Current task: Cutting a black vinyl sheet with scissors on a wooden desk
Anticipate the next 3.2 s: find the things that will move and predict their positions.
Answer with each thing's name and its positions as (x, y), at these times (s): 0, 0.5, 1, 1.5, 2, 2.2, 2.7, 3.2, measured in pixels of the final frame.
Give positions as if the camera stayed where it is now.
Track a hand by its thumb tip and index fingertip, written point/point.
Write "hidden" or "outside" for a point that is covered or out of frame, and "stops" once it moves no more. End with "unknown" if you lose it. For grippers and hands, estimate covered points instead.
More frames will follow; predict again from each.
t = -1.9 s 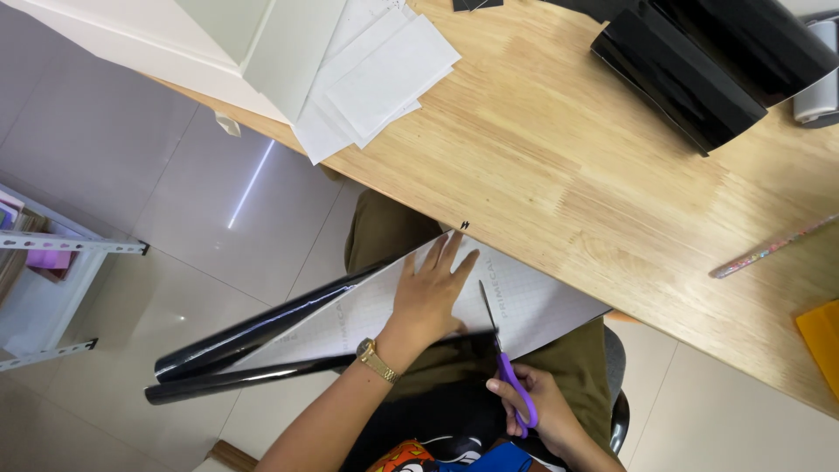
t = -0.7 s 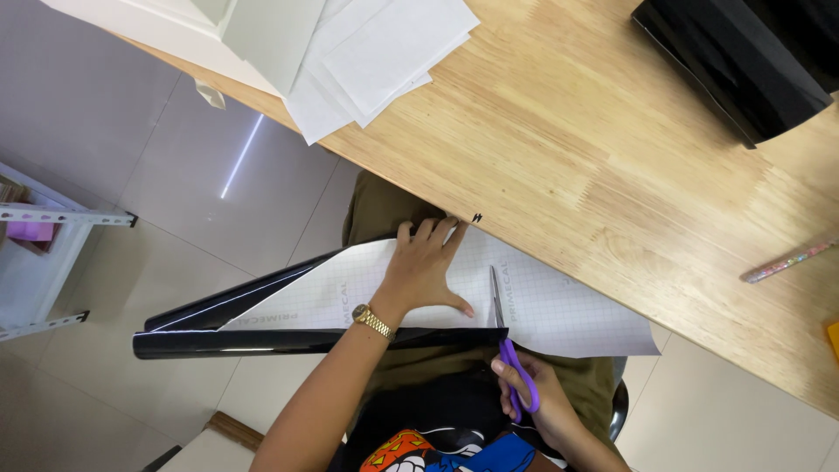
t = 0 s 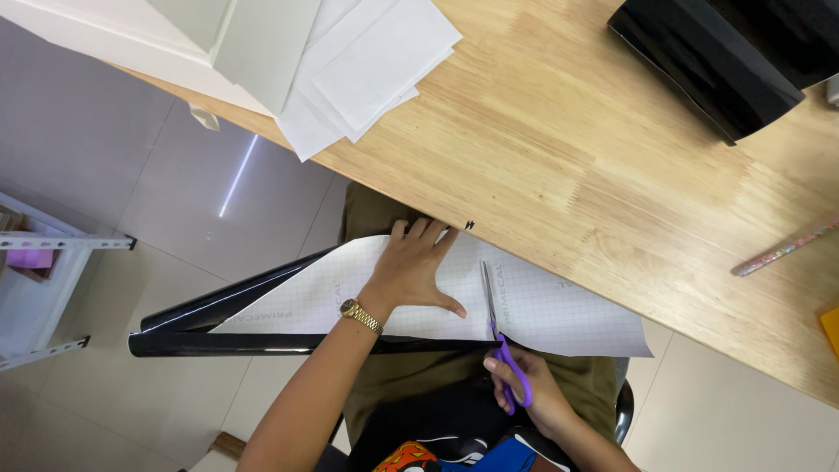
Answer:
purple-handled scissors: (501, 345) (497, 342) (496, 346) (495, 349) (493, 345) (489, 345) (484, 333) (486, 339)
black vinyl sheet with white grid backing: (391, 299) (389, 303) (391, 317) (395, 318) (400, 325) (396, 324) (391, 319) (371, 330)
left hand: (464, 322)/(459, 226) (470, 309)/(465, 228) (471, 313)/(461, 237) (449, 236)/(441, 243) (445, 256)/(482, 261) (442, 252)/(485, 259) (445, 263)/(485, 255) (442, 276)/(483, 263)

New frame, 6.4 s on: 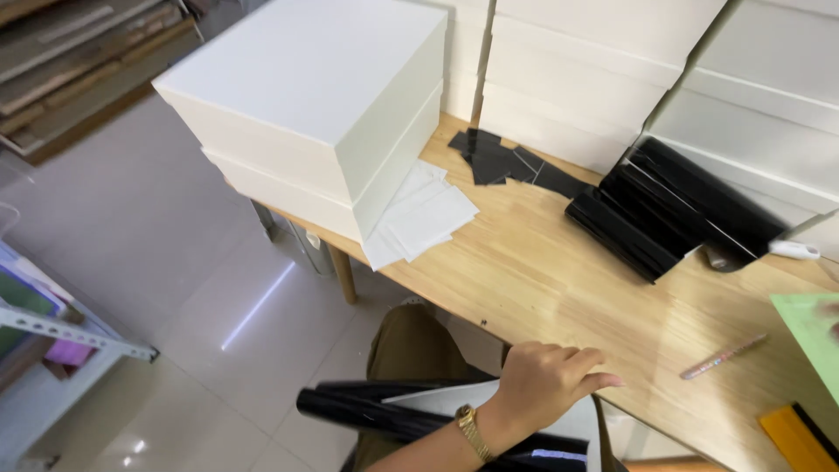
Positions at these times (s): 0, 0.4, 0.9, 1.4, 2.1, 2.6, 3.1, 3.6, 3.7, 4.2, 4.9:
purple-handled scissors: hidden outside (489, 434) outside outside outside outside stops
black vinyl sheet with white grid backing: (439, 413) (419, 413) (400, 461) (422, 386) (444, 407) stops
left hand: (621, 382)/(596, 363) (570, 428)/(567, 432) outside/(438, 429) (516, 399)/(482, 345) (477, 439)/(506, 415) (468, 430)/(479, 433) (487, 426)/(481, 442) stops
right hand: (820, 337)/(805, 317) outside (491, 460)/(498, 427) outside outside outside outside outside stops

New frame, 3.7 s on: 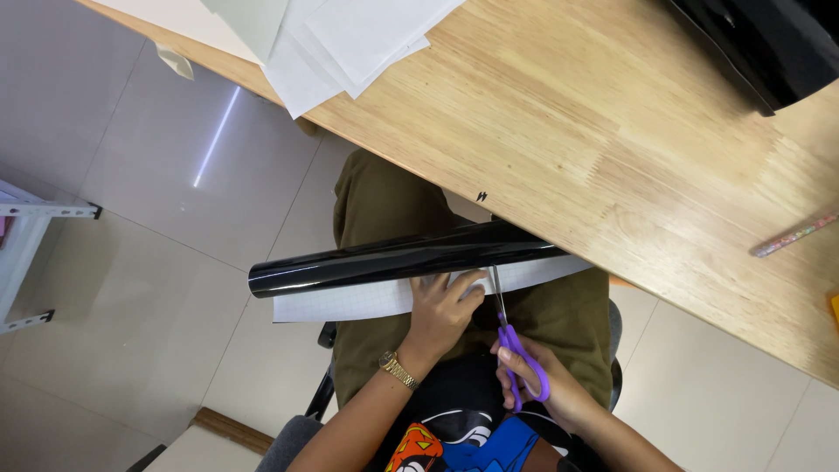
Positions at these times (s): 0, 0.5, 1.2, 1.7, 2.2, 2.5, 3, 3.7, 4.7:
black vinyl sheet with white grid backing: (419, 273) (419, 273) (419, 273) (416, 268) (433, 276) (432, 281) (440, 284) (446, 268) (446, 276)
left hand: (477, 282)/(475, 300) (478, 282)/(474, 300) (472, 282)/(473, 300) (467, 284)/(468, 301) (475, 315)/(482, 316) (473, 320)/(479, 321) (475, 332)/(483, 336) (459, 285)/(474, 220) (453, 282)/(456, 221)

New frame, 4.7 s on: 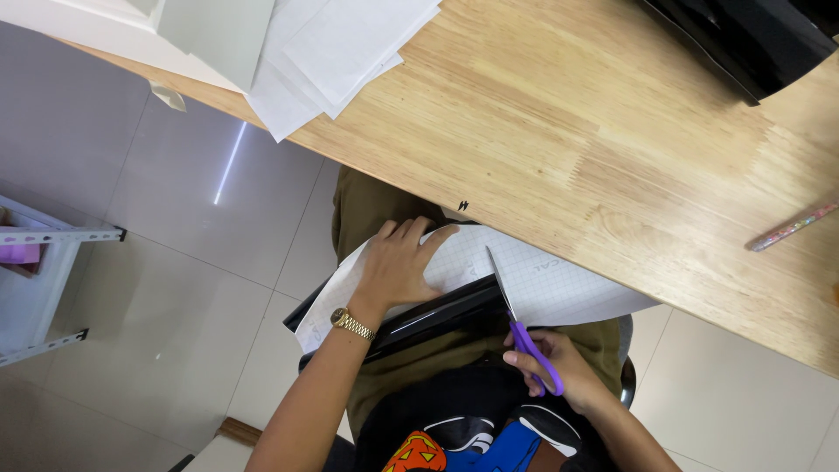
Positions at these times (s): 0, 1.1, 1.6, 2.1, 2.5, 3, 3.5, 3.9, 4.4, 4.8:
purple-handled scissors: (518, 330) (533, 340) (526, 334) (519, 330) (517, 321) (525, 312) (583, 355) (568, 345) (564, 358) (537, 330)
black vinyl sheet with white grid backing: (446, 282) (454, 313) (441, 325) (424, 339) (418, 347) (435, 336) (496, 330) (385, 371) (604, 174) (503, 225)
curled black vinyl piece: hidden hidden hidden hidden (563, 284) (563, 284) (567, 273) (493, 317) outside outside
left hand: (454, 288)/(452, 227) (461, 311)/(467, 253) (457, 330)/(462, 273) (456, 330)/(458, 278) (453, 340)/(458, 289) (471, 299)/(467, 257) (544, 300)/(548, 295) (413, 336)/(414, 329) (633, 43)/(658, 17) (505, 75)/(538, 81)
right hand: (502, 355)/(506, 350) (516, 369)/(518, 355) (511, 366)/(510, 345) (507, 364)/(502, 345) (508, 351)/(503, 335) (506, 337)/(514, 336) (566, 343)/(582, 376) (569, 387)/(558, 370) (539, 371)/(552, 365) (529, 363)/(524, 344)

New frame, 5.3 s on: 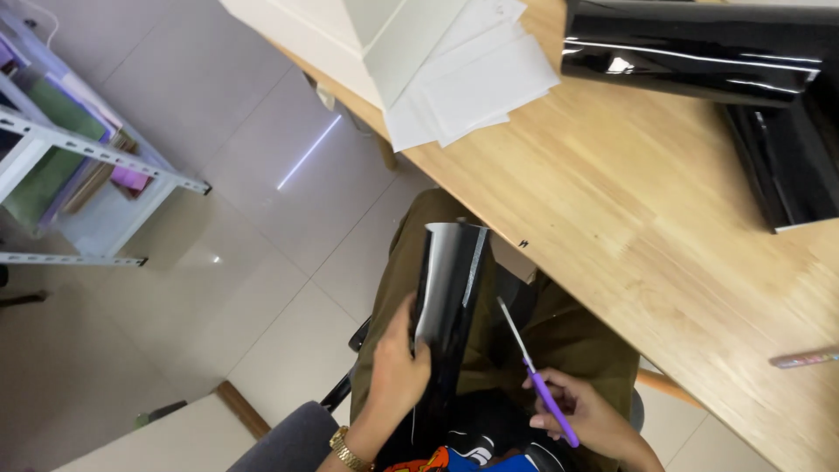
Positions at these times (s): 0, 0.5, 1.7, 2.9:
purple-handled scissors: (536, 378) (507, 386) (510, 398) (516, 421)
black vinyl sheet with white grid backing: (443, 321) (429, 320) (377, 333) (391, 349)
left hand: (419, 344)/(412, 292) (382, 349)/(408, 294) (326, 315)/(351, 285) (332, 291)/(370, 284)
right hand: (529, 424)/(524, 391) (500, 427)/(502, 399) (507, 449)/(514, 411) outside/(505, 442)

